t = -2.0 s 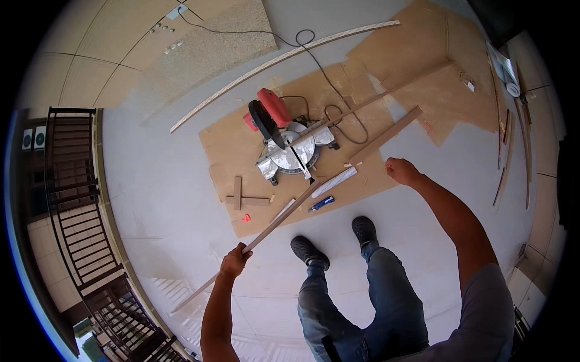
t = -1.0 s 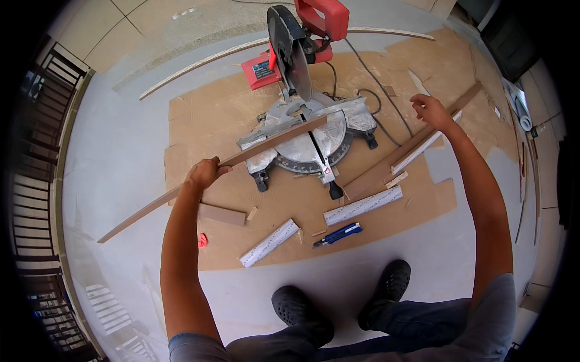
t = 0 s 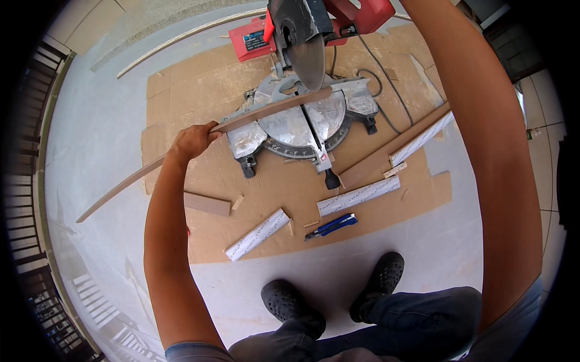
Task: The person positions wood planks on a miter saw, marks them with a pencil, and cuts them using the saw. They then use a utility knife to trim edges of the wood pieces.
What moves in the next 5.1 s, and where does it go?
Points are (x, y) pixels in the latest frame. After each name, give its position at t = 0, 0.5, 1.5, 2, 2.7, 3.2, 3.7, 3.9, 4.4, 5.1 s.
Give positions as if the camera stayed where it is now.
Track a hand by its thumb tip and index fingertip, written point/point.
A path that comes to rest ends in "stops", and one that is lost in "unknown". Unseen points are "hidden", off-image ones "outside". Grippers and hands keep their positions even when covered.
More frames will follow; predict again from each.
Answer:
long brown wood plank: (208, 134) (213, 130) (210, 130) (210, 131) (206, 130) (203, 127) (203, 126) (204, 127) (206, 126) (216, 244)
red and black miter saw head: (313, 25) (328, 39) (335, 62) (344, 69) (331, 71) (335, 88) (341, 95) (341, 95) (333, 58) (295, 47)
left hand: (220, 133)/(214, 126) (222, 132)/(218, 125) (218, 134)/(213, 130) (217, 134)/(212, 126) (205, 135)/(201, 133) (204, 134)/(199, 134) (203, 133)/(198, 133) (203, 133)/(199, 134) (204, 134)/(200, 134) (209, 258)/(209, 262)
right hand: outside outside outside/(353, 9) (354, 1)/(355, 7) (333, 11)/(339, 11) (341, 32)/(344, 15) (354, 43)/(354, 16) (355, 45)/(353, 20) (326, 1)/outside outside

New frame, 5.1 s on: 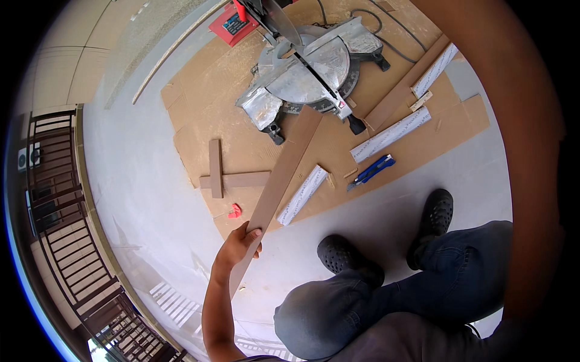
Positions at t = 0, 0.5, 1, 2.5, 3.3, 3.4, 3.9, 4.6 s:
long brown wood plank: (264, 214) (295, 243) (337, 258) (393, 181) (379, 170) (379, 170) (378, 170) (381, 178)
red and black miter saw head: (267, 14) outside outside outside outside outside outside (327, 30)
left hand: (259, 228)/(261, 232) (295, 258)/(298, 257) (343, 282)/(341, 282) (412, 209)/(418, 213) (398, 194)/(407, 201) (397, 194)/(407, 201) (397, 195)/(406, 201) (397, 196)/(408, 206)

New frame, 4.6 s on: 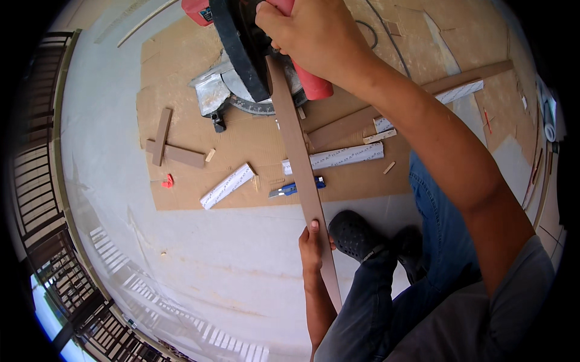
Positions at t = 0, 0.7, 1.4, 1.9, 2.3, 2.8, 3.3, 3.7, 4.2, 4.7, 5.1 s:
long brown wood plank: (309, 195) (306, 218) (306, 239) (308, 212) (312, 214) (314, 209) (312, 211) (311, 211) (311, 211) (309, 211) (301, 213)
red and black miter saw head: (258, 45) outside outside outside outside outside outside outside outside outside outside
left hand: (313, 220)/(325, 231) (314, 251)/(314, 252) (261, 246)/(251, 241) (309, 215)/(315, 219) (312, 225)/(324, 232) (316, 217)/(329, 228) (314, 219)/(328, 230) (314, 220)/(328, 231) (314, 221)/(327, 232) (312, 218)/(324, 229) (307, 216)/(317, 224)
right hand: (266, 2)/outside outside outside outside outside outside outside outside outside outside outside

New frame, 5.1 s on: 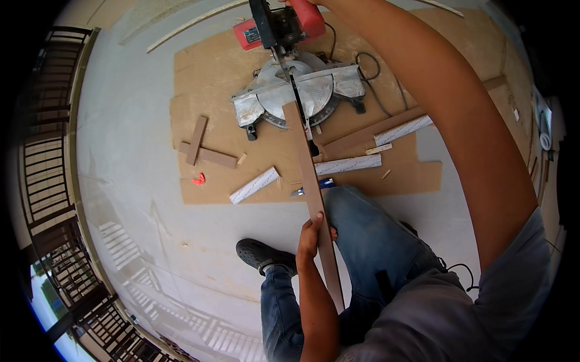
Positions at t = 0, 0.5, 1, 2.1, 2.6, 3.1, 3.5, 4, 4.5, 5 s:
red and black miter saw head: (282, 24) (282, 19) (279, 18) (284, 40) stops
left hand: (320, 209)/(327, 216) (321, 221)/(328, 227) (329, 228)/(337, 235) stops
right hand: outside outside outside (282, 4)/outside stops

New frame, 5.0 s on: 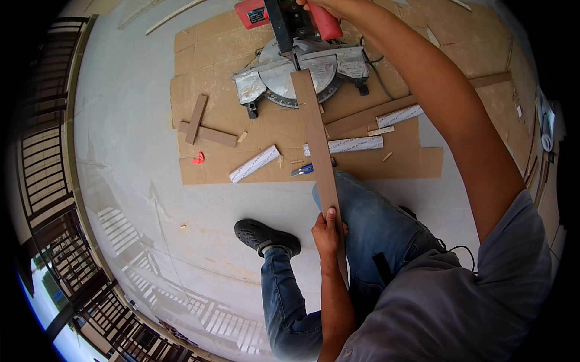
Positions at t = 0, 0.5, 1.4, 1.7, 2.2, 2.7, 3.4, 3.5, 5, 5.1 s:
long brown wood plank: (326, 182) (327, 182) (327, 182) (327, 182) (326, 181) (326, 179) (327, 176) (327, 176) (326, 170) (325, 171)
red and black miter saw head: (295, 21) (296, 23) (298, 28) (298, 29) (299, 30) (298, 31) (300, 34) (300, 34) (302, 38) (302, 38)
left hand: (330, 207)/(338, 215) (330, 207)/(338, 216) (332, 207)/(338, 218) (332, 207)/(338, 218) (332, 205)/(338, 218) (331, 203)/(337, 215) (331, 200)/(336, 212) (330, 200)/(336, 212) (330, 194)/(337, 206) (330, 194)/(336, 207)

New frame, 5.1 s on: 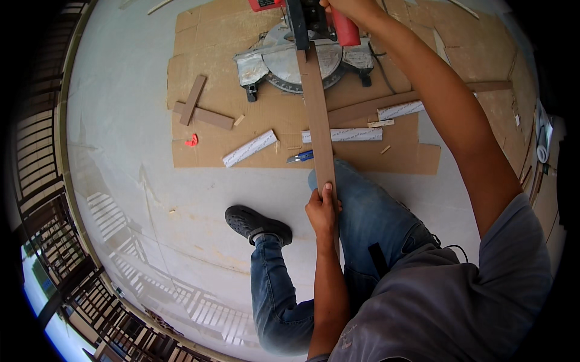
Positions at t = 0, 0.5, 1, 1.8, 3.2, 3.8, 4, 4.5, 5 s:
red and black miter saw head: (314, 21) (314, 18) (315, 24) (315, 27) (316, 34) (316, 37) (316, 38) (316, 38) (314, 31)

